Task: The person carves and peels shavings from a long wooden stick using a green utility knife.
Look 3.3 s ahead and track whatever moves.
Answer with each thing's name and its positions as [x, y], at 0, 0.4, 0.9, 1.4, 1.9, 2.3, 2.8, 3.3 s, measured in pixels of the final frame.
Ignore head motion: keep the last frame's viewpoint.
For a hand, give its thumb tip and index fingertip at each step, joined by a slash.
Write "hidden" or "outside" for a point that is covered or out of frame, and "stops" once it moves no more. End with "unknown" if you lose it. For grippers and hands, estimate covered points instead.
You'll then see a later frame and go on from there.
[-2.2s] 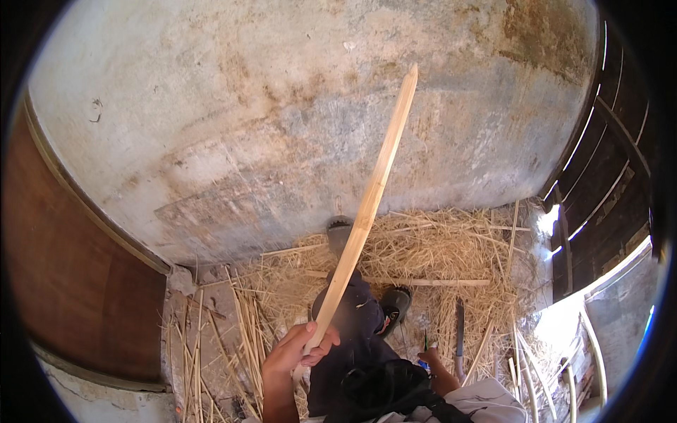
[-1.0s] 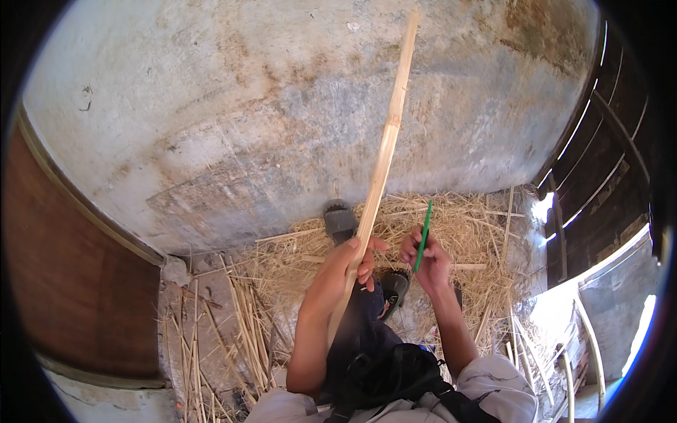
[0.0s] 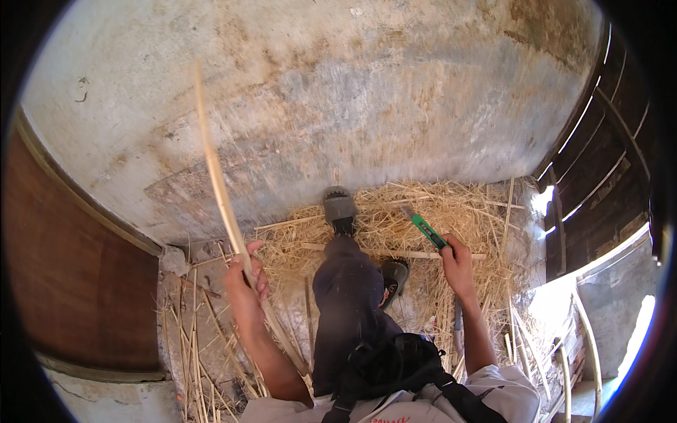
long pale bamboo stick: [230, 220] [362, 177] [386, 182] [389, 187] [380, 180] [389, 178] [381, 179] [377, 181]
green utility knife: [428, 232] [413, 204] [424, 172] [451, 184] [410, 251] [393, 280] [386, 285] [387, 281]
left hand: [236, 254]/[257, 245] [340, 236]/[375, 234] [367, 248]/[384, 239] [345, 285]/[366, 291] [372, 286]/[373, 262] [391, 306]/[379, 263] [379, 294]/[378, 252] [378, 293]/[378, 262]
right hand: [443, 247]/[438, 245] [417, 219]/[397, 208] [390, 188]/[381, 190] [430, 193]/[409, 192] [411, 265]/[404, 255] [392, 290]/[391, 267] [387, 297]/[387, 273] [389, 292]/[392, 267]

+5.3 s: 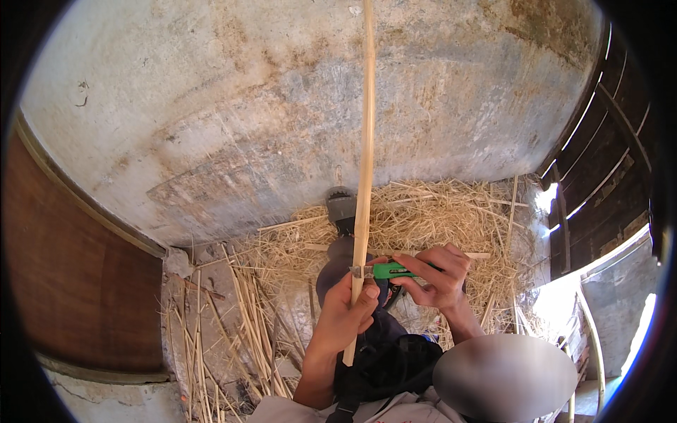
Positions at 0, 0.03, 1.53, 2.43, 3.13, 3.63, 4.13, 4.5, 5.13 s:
long pale bamboo stick: [365, 183] [365, 183] [360, 176] [388, 184] [399, 184] [390, 194] [371, 184] [374, 182] [392, 166]
green utility knife: [389, 271] [389, 271] [409, 244] [399, 258] [426, 240] [452, 236] [461, 227] [425, 238] [400, 248]
left hand: [378, 284]/[381, 267] [378, 284]/[380, 271] [358, 277]/[358, 256] [367, 282]/[376, 269] [375, 291]/[387, 278] [360, 296]/[369, 298] [358, 301]/[360, 319] [361, 288]/[365, 311] [367, 278]/[365, 263]
right hand: [393, 281]/[400, 256] [392, 281]/[400, 256] [374, 267]/[370, 249] [378, 269]/[376, 268] [401, 268]/[398, 270] [465, 236]/[458, 250] [441, 222]/[440, 215] [392, 248]/[381, 225] [374, 252]/[371, 229]

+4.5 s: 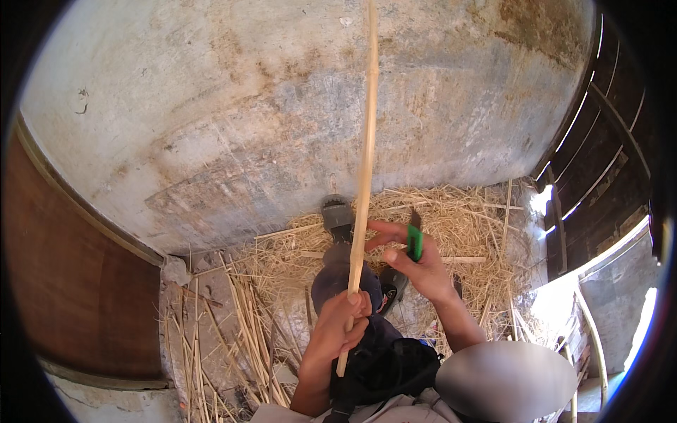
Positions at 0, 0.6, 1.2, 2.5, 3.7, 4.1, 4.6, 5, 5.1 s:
long pale bamboo stick: [365, 188] [382, 172] [378, 173] [378, 177] [419, 236] [370, 201] [384, 197] [395, 192] [385, 182]
green utility knife: [415, 241] [391, 251] [385, 272] [389, 262] [460, 173] [431, 214] [408, 209] [405, 211] [397, 257]
left hand: [354, 291]/[358, 314] [360, 281]/[358, 268] [358, 287]/[351, 274] [351, 305]/[351, 297] [350, 356]/[352, 349] [337, 324]/[341, 323] [347, 314]/[353, 315] [348, 308]/[353, 301] [347, 303]/[352, 295]
right hand: [383, 251]/[372, 230] [366, 256]/[362, 234] [379, 286]/[374, 252] [382, 273]/[384, 243] [452, 164]/[447, 164] [421, 207]/[403, 204] [380, 213]/[372, 205] [394, 222]/[385, 209] [388, 268]/[387, 249]

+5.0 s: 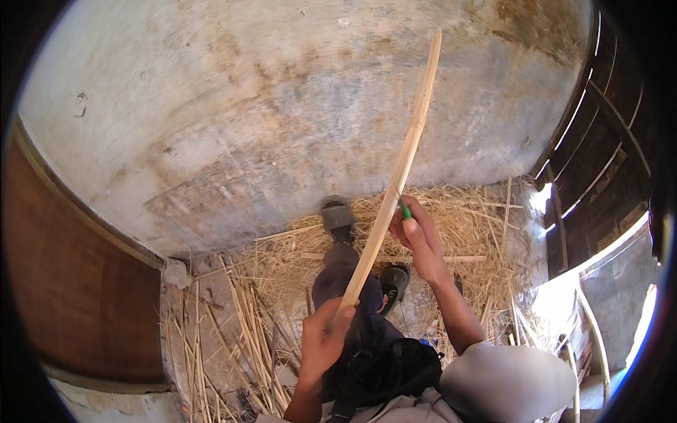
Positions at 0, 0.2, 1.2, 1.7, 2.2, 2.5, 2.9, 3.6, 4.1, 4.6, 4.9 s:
long pale bamboo stick: [395, 192] [385, 182] [379, 175] [379, 177] [375, 194] [364, 197] [370, 210] [374, 188] [398, 181] [402, 178] [406, 185]
green utility knife: [405, 211] [398, 258] [376, 283] [378, 279] [397, 231] [392, 212] [411, 173] [429, 203] [419, 205] [425, 207] [426, 207]
left hand: [349, 309]/[355, 302] [348, 304]/[353, 296] [348, 302]/[351, 293] [347, 305]/[351, 300] [343, 324]/[346, 318] [337, 327]/[341, 326] [340, 343]/[342, 340] [342, 316]/[341, 313] [354, 307]/[358, 302] [353, 306]/[366, 315] [353, 309]/[369, 320]
right hand: [394, 223]/[385, 209] [389, 268]/[388, 249] [371, 292]/[374, 273] [374, 286]/[377, 268] [387, 239]/[392, 221] [382, 220]/[387, 203] [407, 172]/[409, 167] [417, 197]/[398, 193] [393, 206]/[382, 197] [396, 216]/[388, 199] [400, 220]/[391, 199]

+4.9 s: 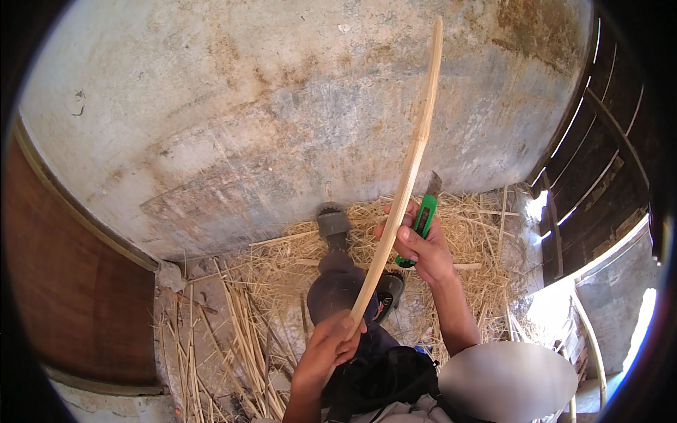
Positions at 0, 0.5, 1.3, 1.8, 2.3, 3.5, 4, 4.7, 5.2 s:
long pale bamboo stick: [403, 195] [384, 191] [364, 180] [357, 177] [355, 174] [399, 188] [426, 213] [377, 182] [356, 170]
green utility knife: [423, 217] [413, 218] [368, 296] [366, 290] [365, 289] [407, 232] [466, 165] [421, 230] [375, 291]
left hand: [349, 317]/[364, 328] [354, 323]/[362, 316] [347, 311]/[344, 295] [341, 307]/[337, 296] [340, 308]/[339, 301] [346, 324]/[352, 322] [354, 343]/[358, 344] [349, 317]/[355, 302] [349, 303]/[350, 285]
right hand: [396, 230]/[387, 209] [395, 235]/[394, 214] [362, 308]/[357, 280] [360, 301]/[357, 273] [359, 299]/[357, 272] [393, 241]/[400, 224] [457, 165]/[454, 167] [415, 236]/[411, 224] [370, 304]/[367, 281]

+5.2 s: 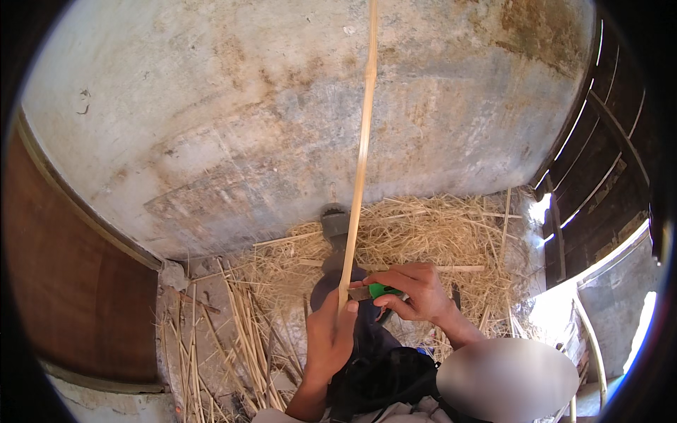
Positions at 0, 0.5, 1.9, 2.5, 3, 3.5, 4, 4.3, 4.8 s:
long pale bamboo stick: [361, 171] [363, 173] [387, 189] [378, 180] [378, 177] [381, 199] [370, 220] [377, 209] [397, 199]
green utility knife: [379, 291] [376, 289] [429, 209] [377, 294] [378, 289] [406, 216] [404, 188] [405, 197] [414, 218]
left hand: [352, 303]/[354, 285] [348, 302]/[348, 279] [362, 325]/[360, 310] [355, 311]/[353, 294] [355, 309]/[351, 290] [355, 325]/[351, 312] [348, 331]/[346, 322] [344, 332]/[343, 326] [352, 325]/[330, 299]
right hand: [373, 304]/[371, 281] [371, 301]/[369, 274] [421, 210]/[421, 208] [371, 305]/[374, 285] [369, 300]/[377, 278] [395, 219]/[401, 207] [397, 188]/[400, 183] [396, 199]/[388, 196] [387, 218]/[376, 214]

